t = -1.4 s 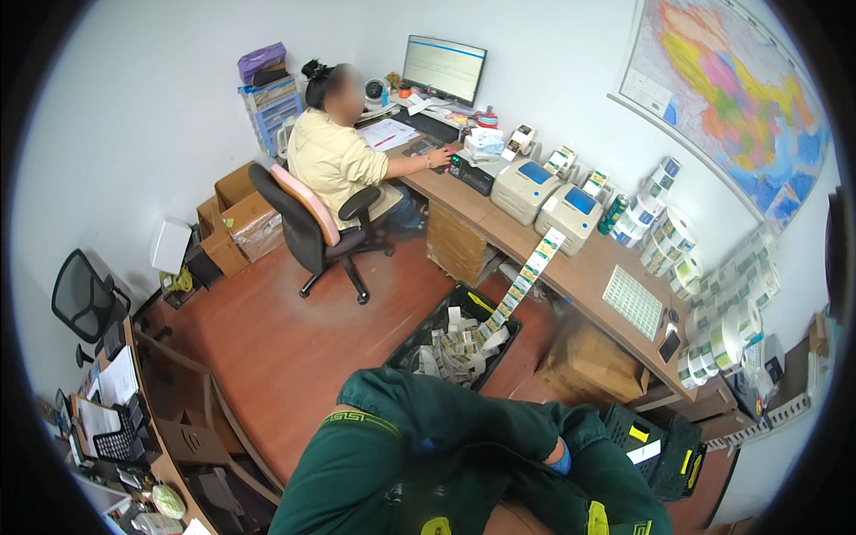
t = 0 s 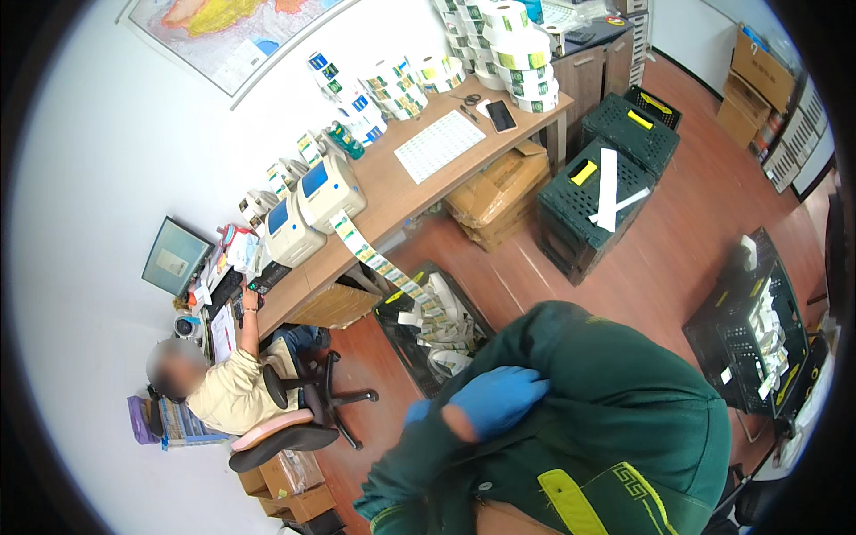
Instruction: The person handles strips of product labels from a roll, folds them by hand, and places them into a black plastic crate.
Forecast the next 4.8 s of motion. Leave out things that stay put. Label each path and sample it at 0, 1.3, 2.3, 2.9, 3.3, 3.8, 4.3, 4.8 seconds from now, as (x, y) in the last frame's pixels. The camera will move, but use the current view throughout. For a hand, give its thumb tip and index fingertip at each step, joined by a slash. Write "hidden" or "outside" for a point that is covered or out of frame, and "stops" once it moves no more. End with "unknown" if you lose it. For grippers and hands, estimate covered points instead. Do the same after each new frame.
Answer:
white tissue pack: hidden (443, 356) (465, 329) (516, 278) (523, 265) (526, 277) (537, 252) (490, 267)
printed product label strips: (609, 191) (609, 191) (609, 191) (607, 176) (604, 175) (612, 177) (532, 165) (523, 172)
left hand: (525, 395)/(537, 391) (454, 373)/(455, 354) (474, 331)/(485, 320) (530, 275)/(533, 271) (538, 259)/(537, 255) (540, 270)/(537, 267) (535, 241)/(546, 234) (509, 258)/(492, 244)
right hand: (421, 436)/(416, 435) (459, 361)/(449, 361) (593, 240)/(613, 224) (600, 228)/(607, 223) (598, 214)/(600, 214) (597, 216)/(599, 220) (535, 175)/(527, 182) (530, 170)/(522, 176)

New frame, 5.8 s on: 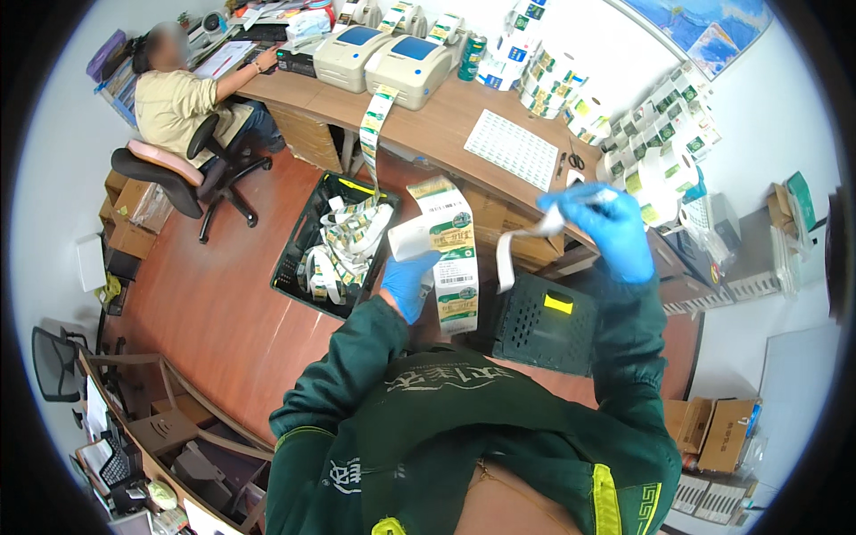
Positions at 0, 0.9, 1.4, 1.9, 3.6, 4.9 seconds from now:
white tissue pack: (412, 245) (433, 254) (440, 257) (423, 255) (400, 266) (421, 266)
printed product label strips: (455, 251) (476, 264) (481, 258) (471, 271) (459, 248) (460, 243)
left hand: (440, 257)/(443, 239) (456, 274)/(462, 256) (466, 275)/(466, 253) (453, 273)/(448, 248) (416, 275)/(428, 260) (437, 268)/(447, 260)
right hand: (566, 212)/(554, 210) (480, 220)/(471, 198) (478, 212)/(472, 199) (499, 228)/(491, 212) (462, 229)/(447, 222) (458, 222)/(452, 207)

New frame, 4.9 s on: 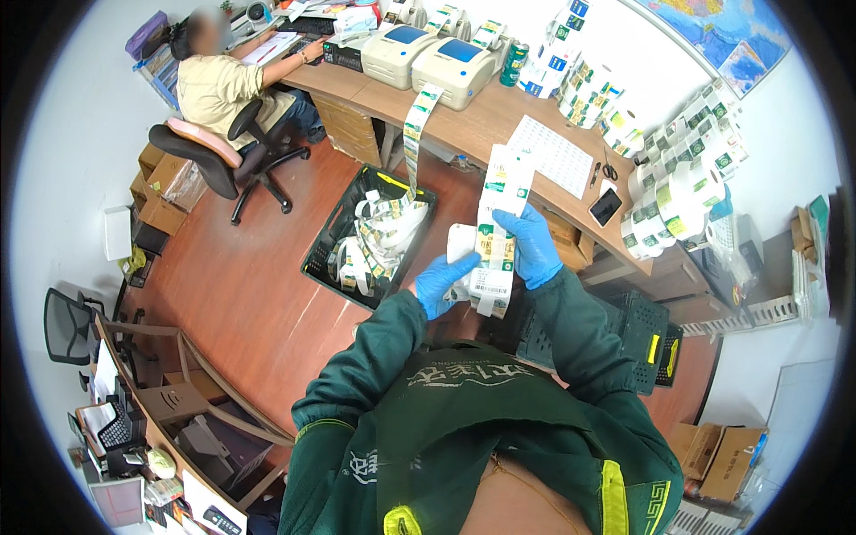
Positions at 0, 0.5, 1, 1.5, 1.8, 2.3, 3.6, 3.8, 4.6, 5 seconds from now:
white tissue pack: (460, 254) (456, 249) (457, 237) (423, 226) (402, 219) (424, 223) hidden hidden (422, 247) (430, 243)
printed product label strips: (499, 234) (492, 258) (495, 257) (441, 228) (444, 222) (460, 232) (459, 245) (444, 240) (473, 253) (478, 255)
left hand: (475, 256)/(484, 251) (483, 262)/(490, 250) (471, 242)/(487, 233) (447, 233)/(449, 213) (442, 222)/(448, 208) (438, 225)/(455, 218) (461, 252)/(463, 225) (448, 246)/(448, 221) (445, 262)/(449, 240) (448, 255)/(457, 232)
right hand: (498, 214)/(493, 200) (498, 231)/(490, 220) (491, 232)/(485, 217) (503, 242)/(494, 194) (494, 258)/(473, 222) (484, 268)/(472, 250) (465, 257)/(461, 229) (476, 264)/(478, 222) (479, 264)/(487, 245) (488, 261)/(486, 247)

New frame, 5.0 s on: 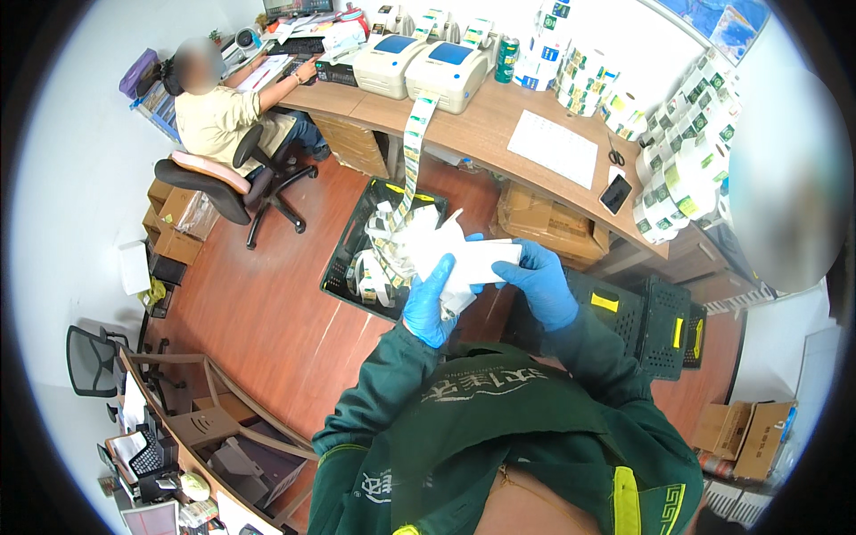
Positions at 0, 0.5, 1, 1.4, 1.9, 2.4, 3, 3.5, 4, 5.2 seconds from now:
white tissue pack: (439, 254) (444, 254) (439, 264) (457, 264) (452, 271) (473, 280) (502, 357) (509, 349) (499, 330) (438, 322)
printed product label strips: (488, 261) (486, 266) (490, 269) (492, 278) (497, 282) (526, 312) (522, 362) (533, 358) hidden hidden
left hand: (457, 265)/(464, 240) (474, 276)/(467, 242) (443, 253)/(463, 241) (467, 278)/(478, 269) (479, 290)/(484, 274) (484, 310)/(482, 274) (492, 357)/(492, 347) (498, 347)/(497, 342) (496, 338)/(490, 332) (447, 336)/(446, 330)
right hand: (498, 267)/(496, 252) (497, 269)/(494, 246) (503, 267)/(500, 260) (500, 277)/(491, 263) (513, 295)/(495, 271) (535, 323)/(529, 323) (526, 368)/(525, 366) (537, 365)/(542, 368) (492, 352)/(492, 344) (445, 342)/(448, 337)

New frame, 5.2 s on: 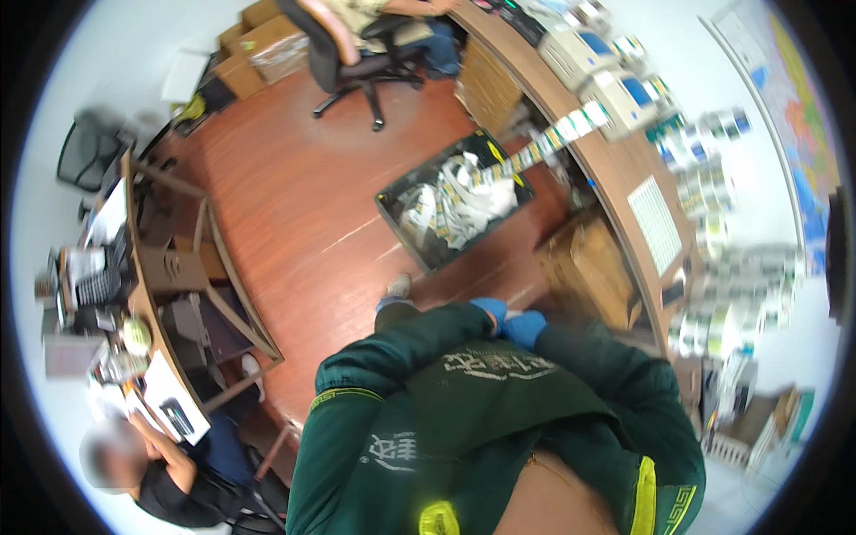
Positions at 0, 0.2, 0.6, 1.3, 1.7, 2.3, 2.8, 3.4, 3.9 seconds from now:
white tissue pack: (503, 310) (494, 303) (478, 302) (454, 223) (475, 219) (563, 239) (583, 251) (614, 258) (640, 252)
smartphone with black screen: (673, 293) (673, 293) (673, 293) (673, 293) (673, 293) (674, 288) (672, 288) (669, 296) (668, 270)
left hand: (510, 330)/(507, 321) (491, 315)/(477, 304) (465, 307)/(474, 286) (447, 234)/(457, 226) (484, 222)/(491, 231) (573, 242)/(570, 248) (594, 259)/(588, 257) (625, 259)/(618, 265) (647, 252)/(643, 255)
right hand: (497, 331)/(498, 326) (489, 332)/(486, 327) (465, 323)/(479, 317) (479, 291)/(478, 290) (601, 304)/(600, 308) (658, 284)/(670, 305) (657, 287)/(672, 303) (671, 293)/(666, 301) (659, 274)/(665, 285)

